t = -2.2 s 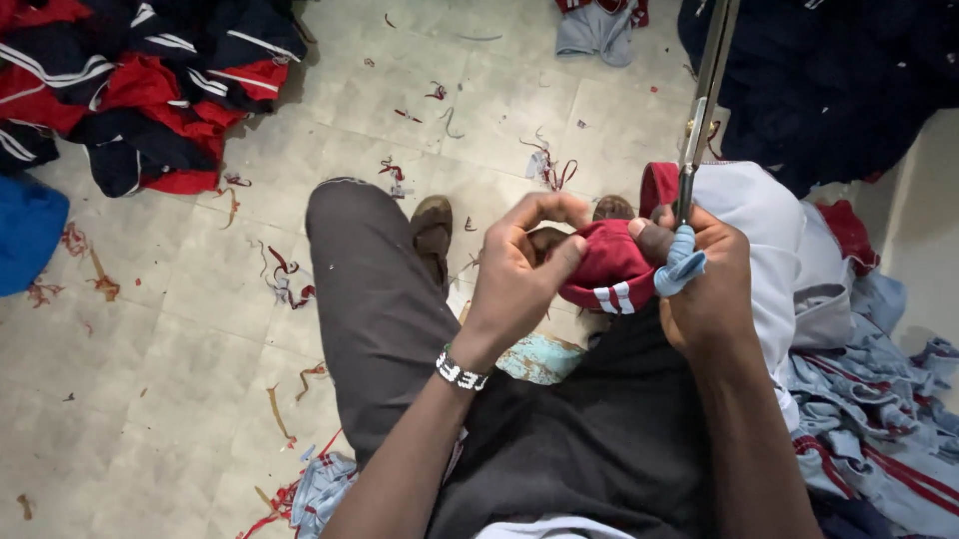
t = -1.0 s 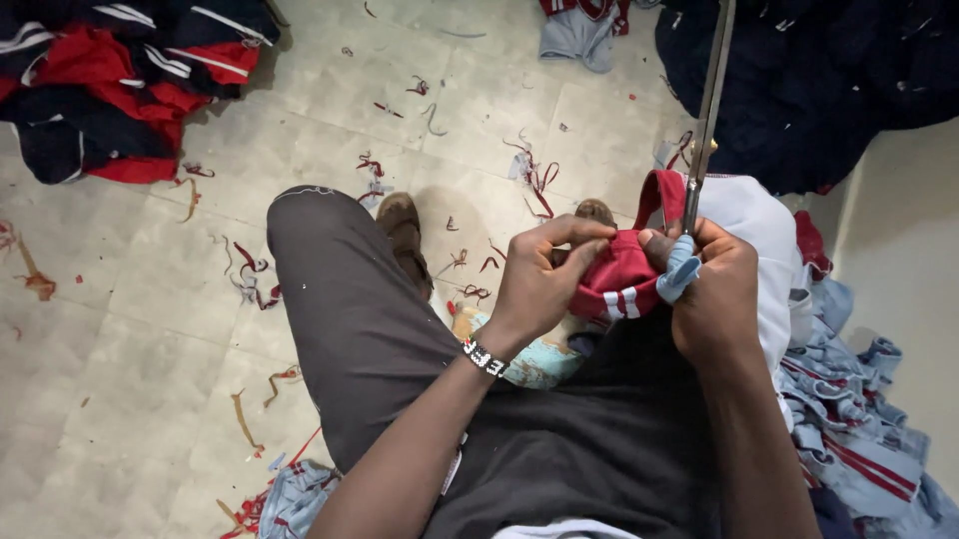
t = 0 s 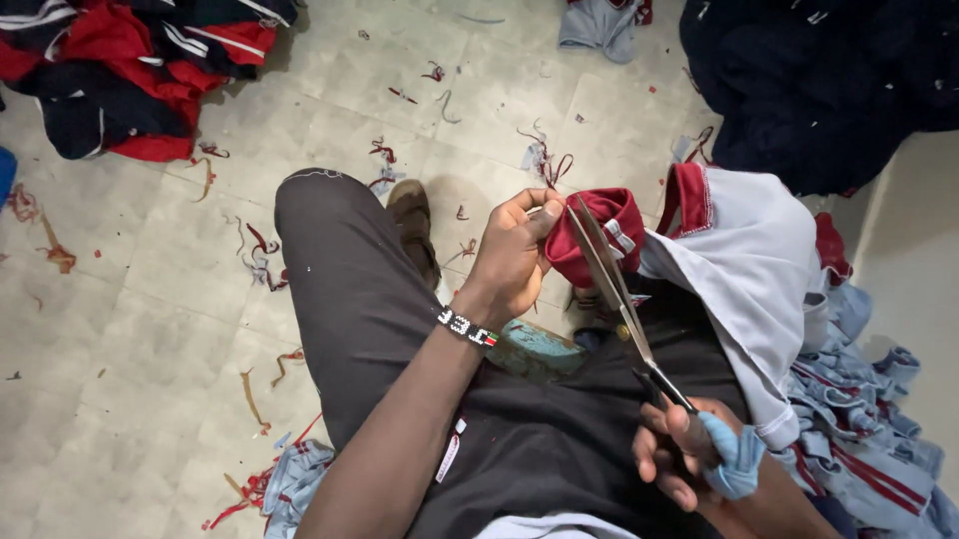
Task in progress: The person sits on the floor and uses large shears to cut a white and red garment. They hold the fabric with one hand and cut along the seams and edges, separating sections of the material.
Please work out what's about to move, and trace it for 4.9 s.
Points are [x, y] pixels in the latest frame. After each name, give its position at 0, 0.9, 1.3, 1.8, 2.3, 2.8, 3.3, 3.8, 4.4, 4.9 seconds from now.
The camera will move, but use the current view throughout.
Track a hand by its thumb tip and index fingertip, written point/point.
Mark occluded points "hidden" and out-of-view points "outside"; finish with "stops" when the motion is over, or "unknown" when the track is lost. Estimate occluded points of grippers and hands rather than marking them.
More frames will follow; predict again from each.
large shears with blue-wrapped handle: [640, 347] [624, 349] [660, 149] [709, 115] [658, 213] [602, 252] [765, 145] [600, 143] [571, 90] [628, 293]
white and red garment: [716, 262] [715, 262] [737, 259] [747, 237] [717, 274] [718, 268] [652, 161] [441, 203] [489, 223] [493, 149]
left hand: [556, 207]/[558, 200] [547, 202]/[556, 198] [550, 203]/[554, 205] [552, 173]/[574, 224] [579, 210]/[579, 226] [576, 232]/[567, 239] [528, 106]/[514, 114] [375, 165]/[299, 123] [501, 222]/[475, 164] [531, 252]/[511, 120]
right hand: [676, 410]/[675, 436] [632, 432]/[644, 439] [599, 245]/[647, 244] [626, 214]/[664, 214] [588, 283]/[631, 305] [594, 305]/[619, 307] [717, 241]/[746, 243] [566, 230]/[604, 230] [523, 216]/[560, 205] [620, 398]/[664, 379]

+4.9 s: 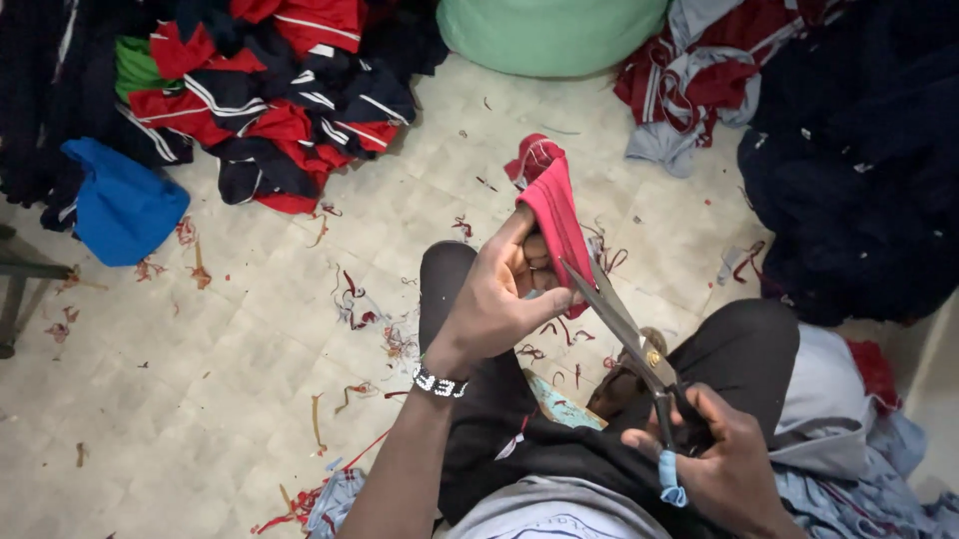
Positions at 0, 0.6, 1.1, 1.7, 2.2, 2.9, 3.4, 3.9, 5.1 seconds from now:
large shears with blue-wrapped handle: [646, 356] [635, 354] [632, 353] [635, 361] [634, 357] [638, 376] [634, 352] [642, 355] [635, 347]
white and red garment: [554, 225] [582, 263] [587, 245] [584, 253] [589, 260] [561, 247] [575, 253] [598, 266] [576, 244]
left hand: [571, 300]/[570, 208] [582, 327]/[601, 232] [587, 320]/[599, 217] [581, 299]/[595, 240] [597, 333]/[596, 260] [570, 306]/[560, 232] [589, 323]/[596, 250] [596, 308]/[607, 237] [595, 315]/[596, 255]
right hand: [629, 447]/[669, 436] [607, 449]/[661, 423] [600, 453]/[653, 432] [610, 451]/[661, 447] [606, 453]/[655, 444] [611, 468]/[664, 459] [605, 454]/[659, 436] [616, 452]/[664, 449] [610, 436]/[655, 437]

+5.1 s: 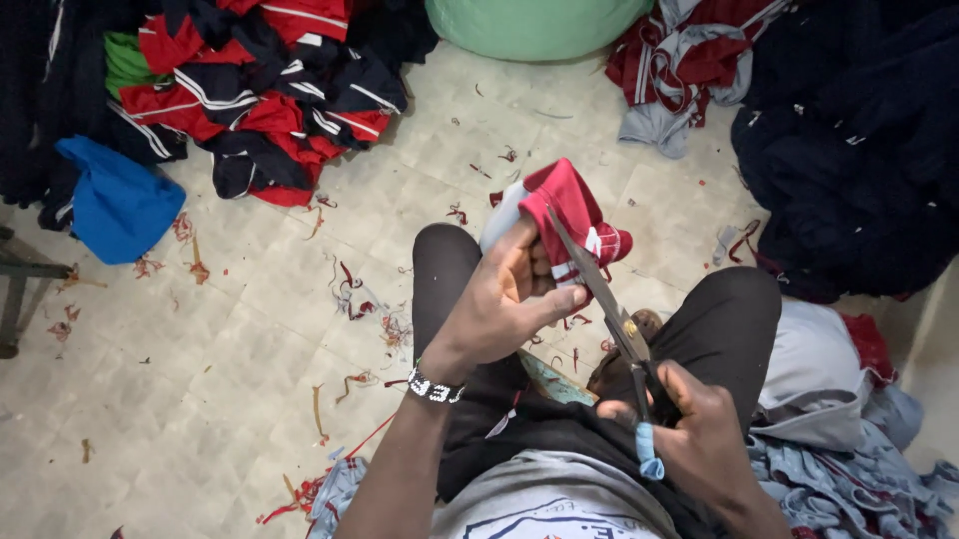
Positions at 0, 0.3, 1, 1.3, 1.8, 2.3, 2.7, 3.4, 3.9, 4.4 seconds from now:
large shears with blue-wrapped handle: [626, 331] [629, 340] [621, 336] [619, 335] [615, 331] [602, 228] [562, 239] [469, 262] [498, 254] [508, 240]
white and red garment: [559, 228] [578, 235] [533, 225] [541, 228] [562, 237] [515, 220] [482, 222] [440, 267] [445, 265] [448, 259]
left hand: [580, 299]/[580, 239] [572, 286]/[579, 236] [551, 304]/[556, 234] [562, 309]/[562, 232] [574, 319]/[573, 240] [495, 241]/[486, 150] [393, 180]/[395, 147] [352, 310]/[345, 290] [437, 316]/[432, 293] [439, 294]/[445, 296]
right hand: [604, 420]/[648, 420] [601, 429]/[654, 425] [595, 440]/[654, 418] [595, 441]/[650, 424] [593, 436]/[645, 429] [565, 310]/[591, 286] [532, 318]/[563, 302] [465, 331]/[490, 313] [482, 324]/[504, 305] [486, 311]/[505, 295]

